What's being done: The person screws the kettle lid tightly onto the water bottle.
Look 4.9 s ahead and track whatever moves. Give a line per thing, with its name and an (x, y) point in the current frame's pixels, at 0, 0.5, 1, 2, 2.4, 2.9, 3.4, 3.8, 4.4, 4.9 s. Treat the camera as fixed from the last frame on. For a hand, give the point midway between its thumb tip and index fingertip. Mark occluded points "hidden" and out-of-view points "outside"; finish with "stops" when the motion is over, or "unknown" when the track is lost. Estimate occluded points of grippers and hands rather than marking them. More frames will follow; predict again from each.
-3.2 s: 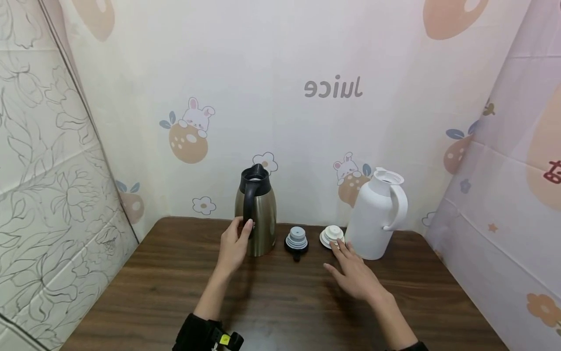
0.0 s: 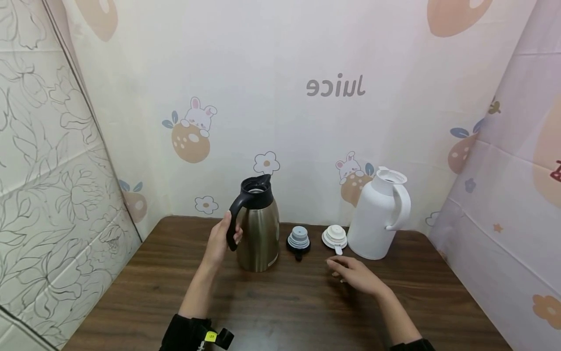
steel kettle with black handle: (258, 226) (257, 232) (258, 235) (260, 246) (260, 248) (258, 253) (257, 258) stops
left hand: (240, 223) (236, 226) (233, 226) (227, 234) (227, 235) (222, 238) (219, 242) (217, 243) stops
right hand: (337, 261) (336, 261) (328, 259) (291, 234) (290, 236) (289, 242) (289, 249) (288, 252) stops

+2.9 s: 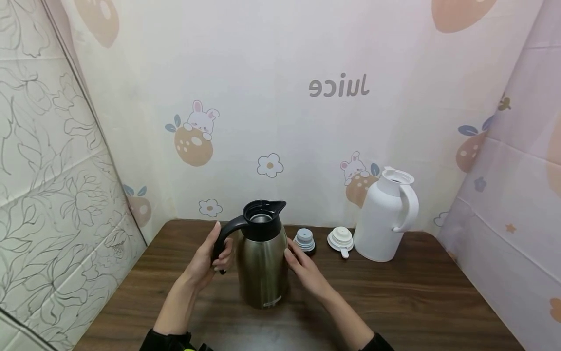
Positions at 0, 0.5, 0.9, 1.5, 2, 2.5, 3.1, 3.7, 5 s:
right hand: (294, 245) (293, 252) (293, 255) (288, 258) (290, 258) (308, 244) (315, 235) stops

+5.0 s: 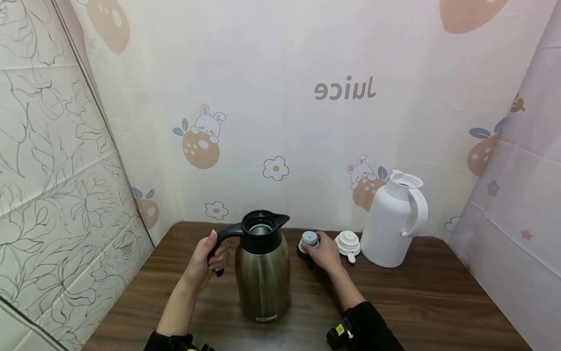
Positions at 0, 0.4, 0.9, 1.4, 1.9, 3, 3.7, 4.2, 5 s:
black and gray kettle lid: (309, 244) (311, 230) (318, 224) (319, 223) (323, 224) (325, 221) (328, 223) (329, 221) (315, 207)
right hand: (318, 240) (322, 225) (329, 216) (331, 214) (332, 215) (342, 209) (341, 207) (341, 203) (320, 189)

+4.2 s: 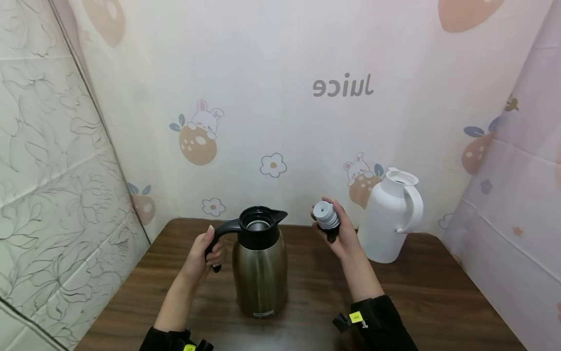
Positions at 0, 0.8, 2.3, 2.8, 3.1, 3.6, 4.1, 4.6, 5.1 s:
black and gray kettle lid: (326, 217) (313, 204) (257, 212) (255, 213) (254, 216) (253, 221) stops
right hand: (338, 200) (318, 186) (245, 208) (242, 213) (243, 218) (242, 226) (242, 226) (241, 222) (241, 218)

